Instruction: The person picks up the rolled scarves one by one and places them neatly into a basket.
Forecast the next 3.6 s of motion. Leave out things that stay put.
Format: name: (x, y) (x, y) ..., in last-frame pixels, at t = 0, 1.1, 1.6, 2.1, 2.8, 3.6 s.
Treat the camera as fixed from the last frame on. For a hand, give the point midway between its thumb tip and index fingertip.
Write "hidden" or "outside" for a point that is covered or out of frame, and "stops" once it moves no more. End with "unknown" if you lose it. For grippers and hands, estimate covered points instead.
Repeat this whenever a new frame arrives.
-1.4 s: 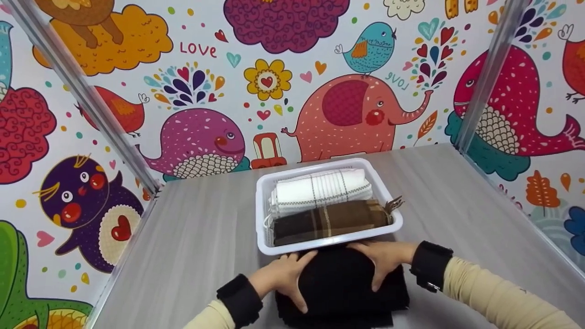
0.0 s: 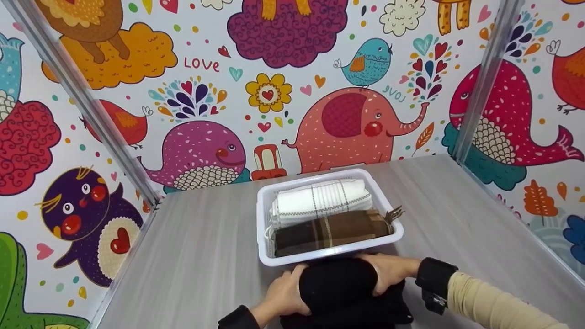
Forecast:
black rolled scarf: (340, 289) (340, 201) (330, 160) (336, 184) (329, 197) (322, 206)
left hand: (308, 295) (298, 202) (292, 162) (295, 179) (295, 201) (299, 228)
right hand: (363, 282) (362, 184) (354, 147) (362, 160) (353, 187) (353, 214)

